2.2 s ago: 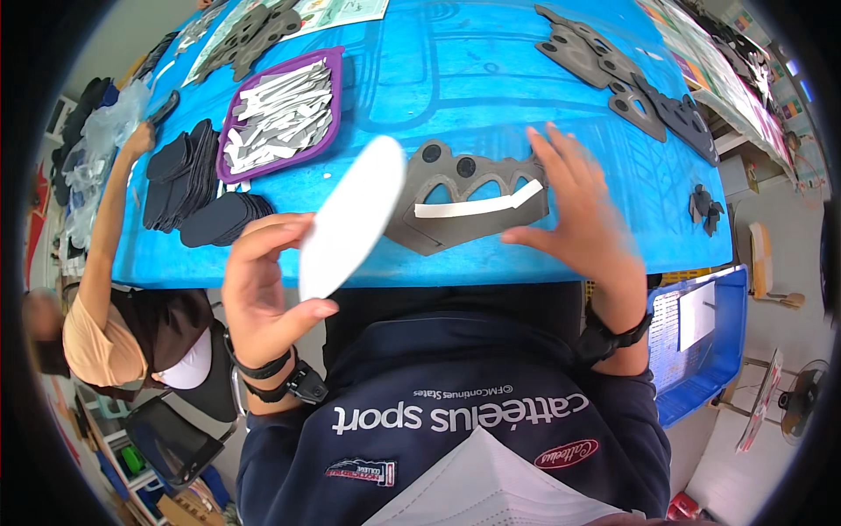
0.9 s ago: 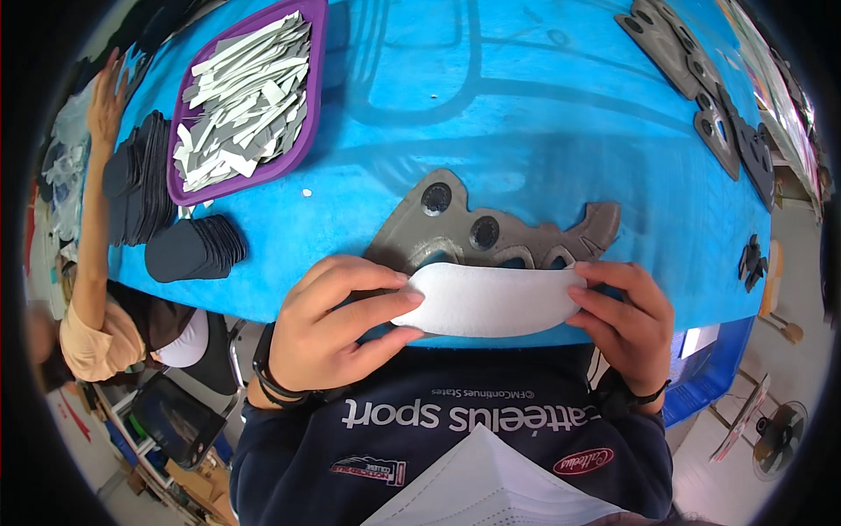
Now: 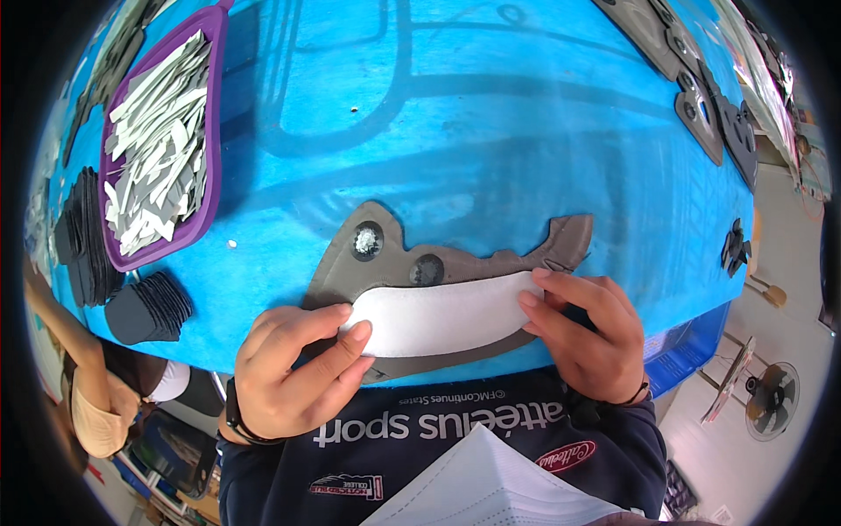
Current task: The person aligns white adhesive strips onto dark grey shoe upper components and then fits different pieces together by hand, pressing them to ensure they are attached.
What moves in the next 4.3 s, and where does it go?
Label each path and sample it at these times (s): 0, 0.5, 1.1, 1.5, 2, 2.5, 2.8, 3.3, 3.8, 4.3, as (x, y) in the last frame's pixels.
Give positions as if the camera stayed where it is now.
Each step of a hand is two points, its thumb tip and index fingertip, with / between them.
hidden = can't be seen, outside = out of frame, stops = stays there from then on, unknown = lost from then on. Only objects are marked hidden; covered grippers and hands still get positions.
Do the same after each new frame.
white oval lining piece: (444, 318) (443, 309) (430, 296) (420, 299) hidden hidden hidden hidden hidden hidden
dark grey shoe upper with white strips: (427, 274) (427, 274) (427, 274) (427, 274) (658, 462) (588, 512) outside outside (792, 169) (799, 249)
stack of grey shoe uppers with cutouts: (657, 37) (657, 37) (657, 37) (657, 37) (657, 37) (657, 37) (657, 37) (657, 37) (657, 37) (653, 15)
left hand: (353, 358)/(362, 331) (392, 374)/(387, 323) (354, 340)/(385, 308) (345, 341)/(365, 322) outside (436, 452)/(426, 439) (423, 437)/(404, 418) (389, 445)/(366, 412) (267, 394)/(206, 308) (328, 352)/(274, 269)
right hand: (538, 324)/(528, 303) (499, 361)/(508, 294) (476, 342)/(489, 296) (471, 333)/(488, 291) (597, 452)/(594, 429) (629, 443)/(645, 419) (611, 431)/(632, 392) (640, 380)/(654, 326) (790, 170)/(788, 166) (646, 55)/(666, 43)

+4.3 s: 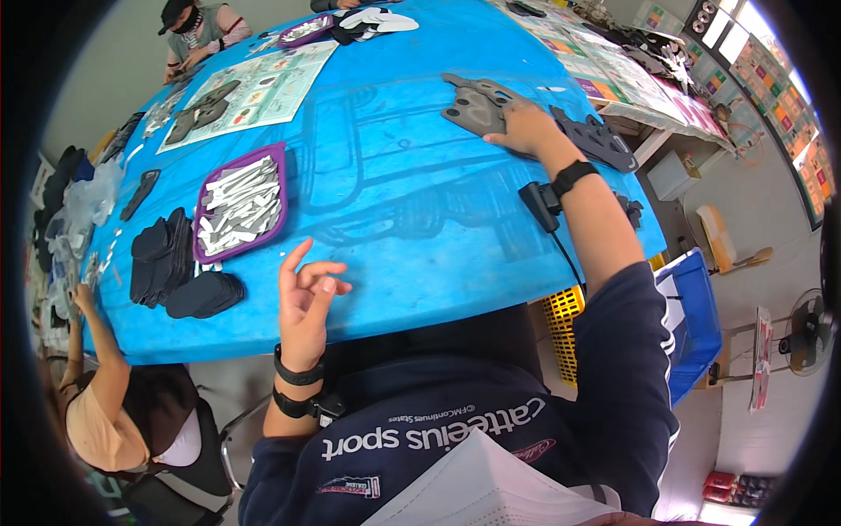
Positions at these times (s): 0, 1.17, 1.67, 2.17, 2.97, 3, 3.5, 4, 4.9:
dark grey shoe upper with logo: hidden (438, 87) (449, 78) (403, 154) (322, 272) (321, 272) (343, 297) (350, 330) (365, 334)
stack of grey shoe uppers with cutouts: (484, 107) (418, 182) stops
left hand: (327, 283)/(309, 244) (433, 247)/(403, 180) (415, 195)/(410, 163) (431, 251)/(420, 196) (394, 300)/(370, 270) (393, 303)/(368, 272) (395, 332)/(374, 297) (406, 342)/(387, 322) (399, 332)/(387, 325)
right hand: (497, 133)/(512, 117) (484, 110)/(476, 107) (485, 114)/(479, 110) (516, 220)/(502, 200) (415, 336)/(420, 312) (420, 339)/(422, 312) (438, 311)/(417, 271) (428, 336)/(413, 316) (415, 316)/(409, 308)

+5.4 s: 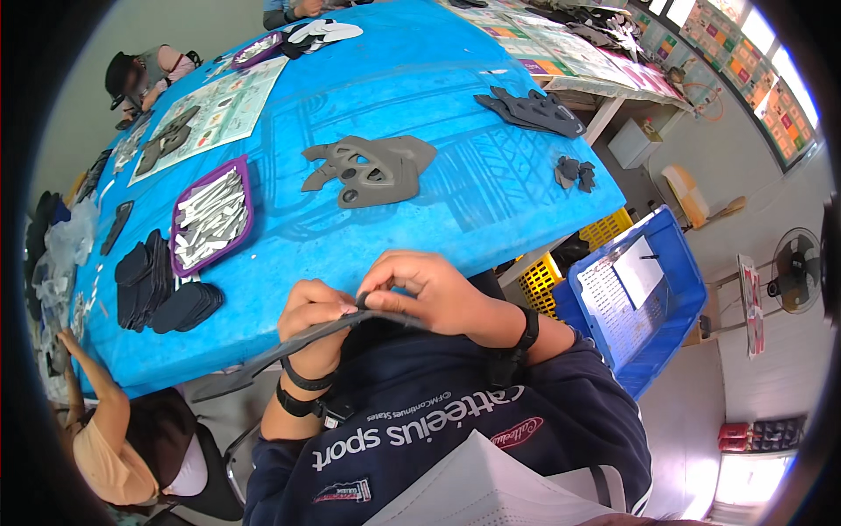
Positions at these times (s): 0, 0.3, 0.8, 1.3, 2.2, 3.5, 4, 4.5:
dark grey shoe upper with logo: (322, 333) (311, 362) (312, 388) (334, 447) (316, 297) (328, 314) (333, 294) (335, 309)
left hand: (360, 322)/(348, 313) (351, 341)/(344, 333) (345, 361)/(338, 348) (364, 402)/(365, 408) (334, 317)/(328, 288) (353, 324)/(341, 297) (350, 315)/(353, 284) (355, 331)/(365, 296)
right hand: (370, 304)/(358, 293) (363, 329)/(353, 321) (349, 328)/(345, 323) (375, 387)/(357, 375) (358, 315)/(348, 311) (367, 314)/(365, 312) (380, 322)/(374, 307) (388, 339)/(366, 313)

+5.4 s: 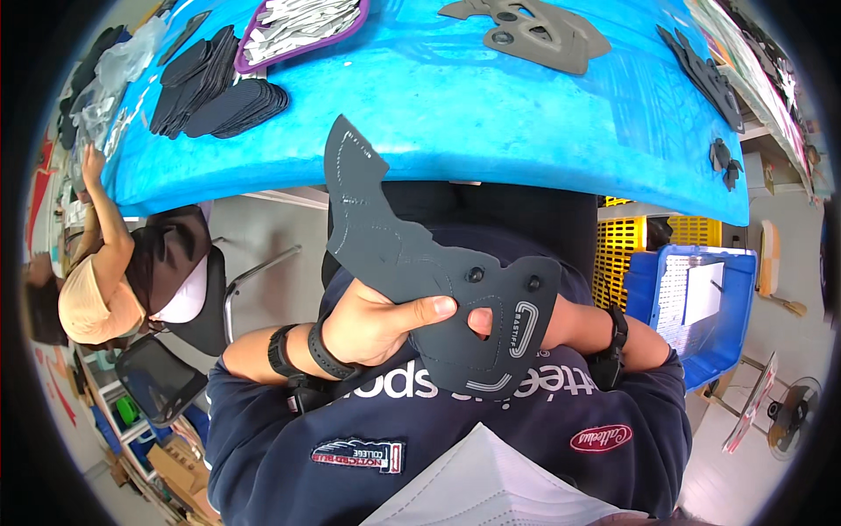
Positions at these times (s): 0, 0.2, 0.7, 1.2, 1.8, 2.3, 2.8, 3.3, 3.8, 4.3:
dark grey shoe upper with logo: (420, 270) (418, 263) (148, 172) (162, 276) (164, 232) (151, 230) (196, 220) (193, 219) (187, 231) (197, 227)
left hand: (438, 298)/(457, 261) (435, 286)/(454, 249) (158, 195)/(172, 142) (163, 288)/(164, 251) (166, 240)/(167, 215) (152, 241)/(158, 210) (195, 228)/(198, 197) (196, 232)/(203, 198) (193, 251)/(193, 217) (204, 239)/(206, 214)
right hand: (468, 316)/(472, 325) (463, 305)/(462, 308) (185, 174)/(196, 170) (183, 282)/(196, 278) (180, 228)/(194, 224) (162, 226)/(179, 225) (223, 214)/(233, 209) (217, 225)/(225, 216) (220, 234)/(228, 228) (237, 224)/(243, 225)

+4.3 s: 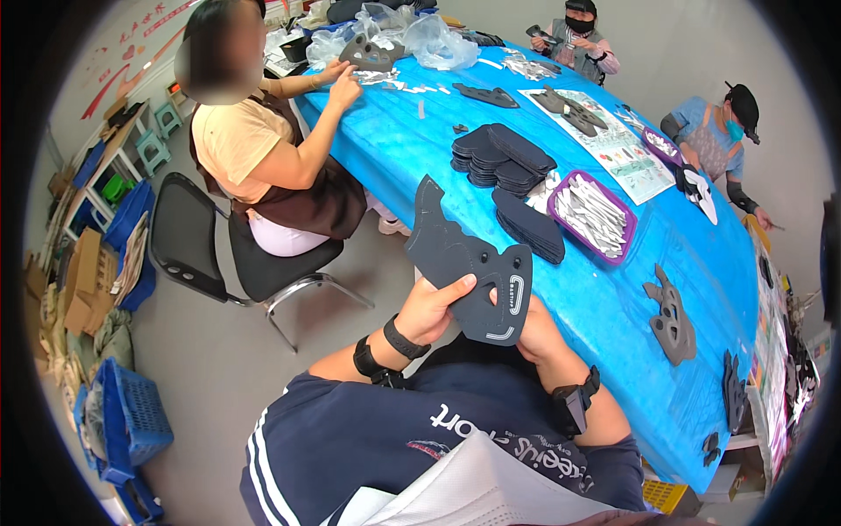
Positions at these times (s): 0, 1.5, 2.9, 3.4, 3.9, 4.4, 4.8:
dark grey shoe upper with logo: (461, 259) (436, 250) (400, 228) (469, 282) (476, 288) (476, 293) (489, 303)
left hand: (469, 276)/(475, 261) (441, 264)/(444, 251) (417, 241)/(412, 224) (475, 300)/(486, 278) (481, 305)/(493, 284) (484, 310)/(493, 287) (494, 325)/(503, 302)
right hand: (495, 294)/(483, 293) (492, 310)/(483, 319) (520, 358)/(537, 364) (498, 339)/(486, 318) (497, 342)/(482, 329) (502, 337)/(495, 316) (493, 347)/(494, 346)

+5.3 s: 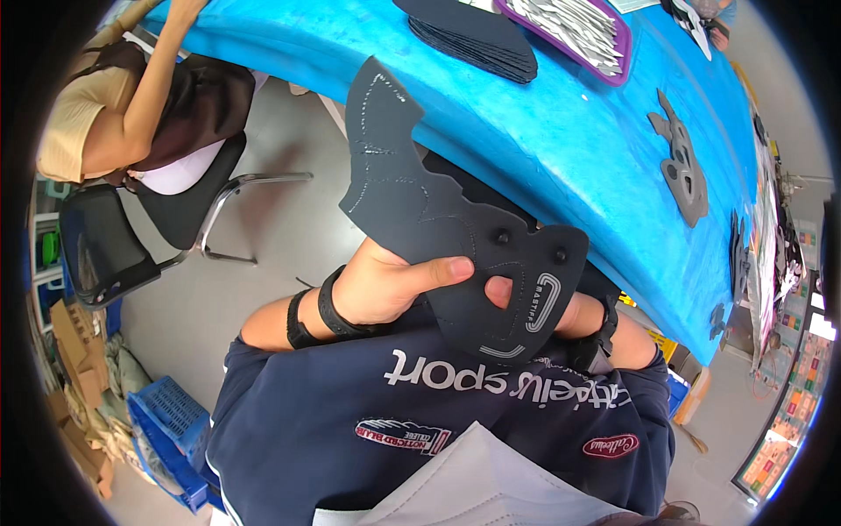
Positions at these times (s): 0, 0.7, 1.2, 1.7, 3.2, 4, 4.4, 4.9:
dark grey shoe upper with logo: (447, 234) (460, 210) (441, 222) (345, 180) (215, 96) (408, 170) (452, 177) (443, 177)
left hand: (464, 268)/(476, 229) (440, 239)/(461, 234) (453, 251)/(475, 245) (338, 193)/(368, 195) (184, 131)/(196, 137) (287, 157)/(285, 127) (323, 149)/(330, 129) (427, 205)/(458, 199)
right hand: (484, 283)/(465, 283) (476, 256)/(457, 261) (459, 261)/(450, 266) (358, 211)/(348, 216) (216, 122)/(229, 141) (431, 207)/(430, 208) (463, 216)/(457, 218) (458, 232)/(442, 214)

